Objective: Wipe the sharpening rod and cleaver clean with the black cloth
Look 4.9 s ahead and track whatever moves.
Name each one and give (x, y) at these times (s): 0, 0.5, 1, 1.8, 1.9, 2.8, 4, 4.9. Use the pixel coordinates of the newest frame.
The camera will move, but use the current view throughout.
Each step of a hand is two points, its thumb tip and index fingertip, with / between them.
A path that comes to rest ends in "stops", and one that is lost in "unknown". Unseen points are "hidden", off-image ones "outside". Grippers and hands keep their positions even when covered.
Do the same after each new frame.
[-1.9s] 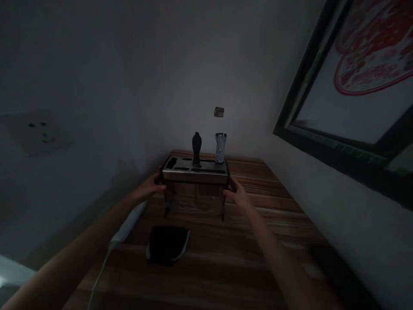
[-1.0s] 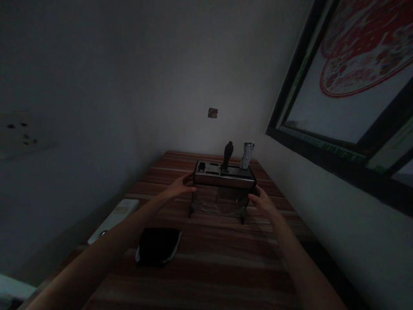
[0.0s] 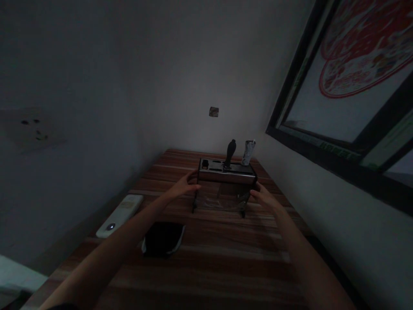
black cloth with white lining: (163, 239) (163, 239) (163, 239) (195, 233) (209, 227) (228, 231) (231, 226) (230, 227)
black-handled sharpening rod: (229, 161) (228, 161) (228, 161) (228, 161) (228, 161) (228, 161) hidden (227, 152)
left hand: (200, 186)/(201, 170) (168, 197)/(173, 186) (155, 227)/(160, 217) (191, 224)/(190, 217) (204, 218)/(201, 214) (215, 221)/(218, 219) unknown
right hand: (248, 191)/(247, 180) (256, 211)/(258, 208) (184, 232)/(179, 222) (205, 222)/(207, 217) (217, 217)/(218, 213) (228, 225)/(226, 219) (235, 221)/(233, 217) (234, 222)/(232, 216)

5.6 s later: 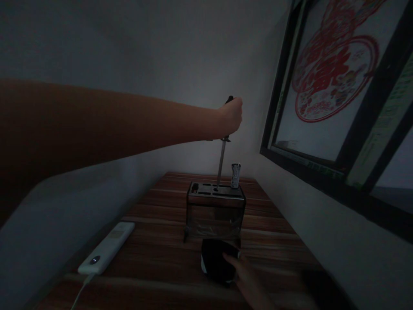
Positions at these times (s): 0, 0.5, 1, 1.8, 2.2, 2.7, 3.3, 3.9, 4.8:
black cloth with white lining: (219, 260) (224, 251) (228, 246) stops
black-handled sharpening rod: (232, 178) (249, 180) (233, 251) (239, 246) (235, 242) (229, 237) stops
right hand: (223, 253)/(224, 248) (232, 246)/(230, 241) (239, 242)/(236, 239) (240, 242)/(238, 239) (238, 242)/(234, 238) (236, 245)/(232, 237) (237, 247)/(236, 241) (236, 243)/(237, 238) (233, 248)/(236, 239)

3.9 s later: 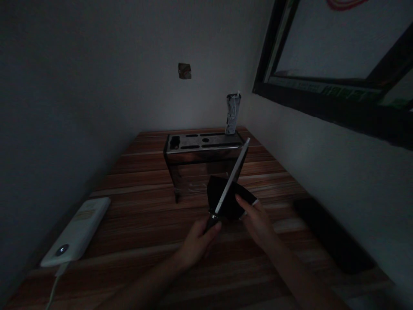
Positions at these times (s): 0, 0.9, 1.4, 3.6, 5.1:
black cloth with white lining: (228, 198) (226, 197) (231, 193) (240, 198) (224, 198)
black-handled sharpening rod: (227, 188) (227, 188) (238, 193) (234, 191) (233, 187)
left hand: (221, 222)/(215, 233) (221, 222)/(216, 235) (226, 232)/(221, 239) (223, 230)/(220, 236) (225, 225)/(219, 236)
right hand: (237, 195)/(235, 189) (234, 200)/(235, 190) (234, 201)/(237, 190) (233, 207)/(234, 186) (235, 202)/(223, 202)

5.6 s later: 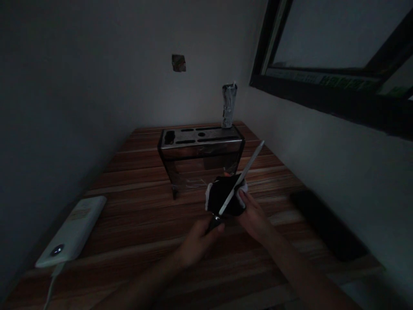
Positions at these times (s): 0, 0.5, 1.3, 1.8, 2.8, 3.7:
black-handled sharpening rod: (234, 190) (227, 186) (236, 188) (233, 182) (238, 184) (243, 182)
right hand: (238, 190)/(227, 179) (268, 184)/(234, 177) (222, 215)/(226, 187) (228, 200)/(226, 193) (220, 211)/(223, 190) (224, 206)/(226, 190)

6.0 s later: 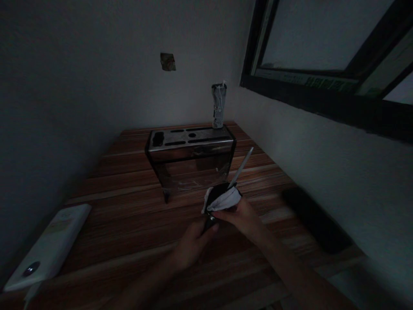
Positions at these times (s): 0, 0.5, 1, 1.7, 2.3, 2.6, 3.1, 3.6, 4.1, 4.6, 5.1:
black cloth with white lining: (221, 199) (228, 192) (254, 171) (257, 164) (218, 196) (218, 195) (223, 191) (247, 171) (269, 161) (261, 163) (228, 184)
black-handled sharpening rod: hidden (238, 179) (233, 198) (234, 196) (227, 180) (227, 180) (234, 175) (230, 195) (237, 199) (233, 199) (219, 202)
right hand: (213, 214)/(215, 199) (220, 202)/(221, 188) (250, 172)/(252, 165) (255, 163)/(256, 158) (210, 211)/(210, 196) (209, 211)/(210, 196) (216, 201)/(216, 188) (244, 173)/(247, 165) (271, 158)/(271, 155) (260, 162)/(260, 158) (222, 193)/(223, 182)

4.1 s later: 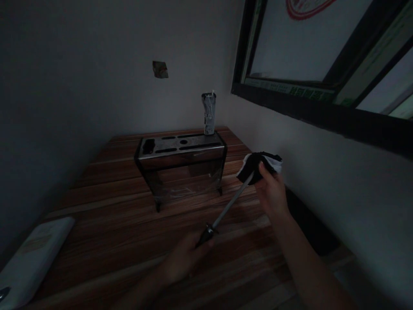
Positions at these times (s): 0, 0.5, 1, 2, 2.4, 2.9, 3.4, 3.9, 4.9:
black cloth with white lining: (259, 166) (252, 168) (220, 190) (216, 197) (231, 182) (262, 165) (255, 167) (223, 187) (213, 200)
black-handled sharpening rod: (230, 204) (226, 205) (212, 209) (226, 182) (221, 202) (231, 205) (229, 205) (216, 205) (223, 184)
left hand: (214, 240)/(207, 251) (214, 240)/(207, 251) (211, 232)/(205, 247) (211, 231)/(205, 243) (213, 233)/(207, 245) (216, 241)/(210, 251) (214, 241)/(210, 251) (212, 233)/(204, 250) (210, 230)/(206, 242)
right hand: (260, 163)/(261, 159) (251, 167)/(251, 163) (214, 199)/(215, 188) (210, 206)/(210, 194) (228, 183)/(230, 175) (261, 163)/(263, 159) (255, 165)/(255, 162) (220, 192)/(222, 182) (206, 212)/(207, 198)

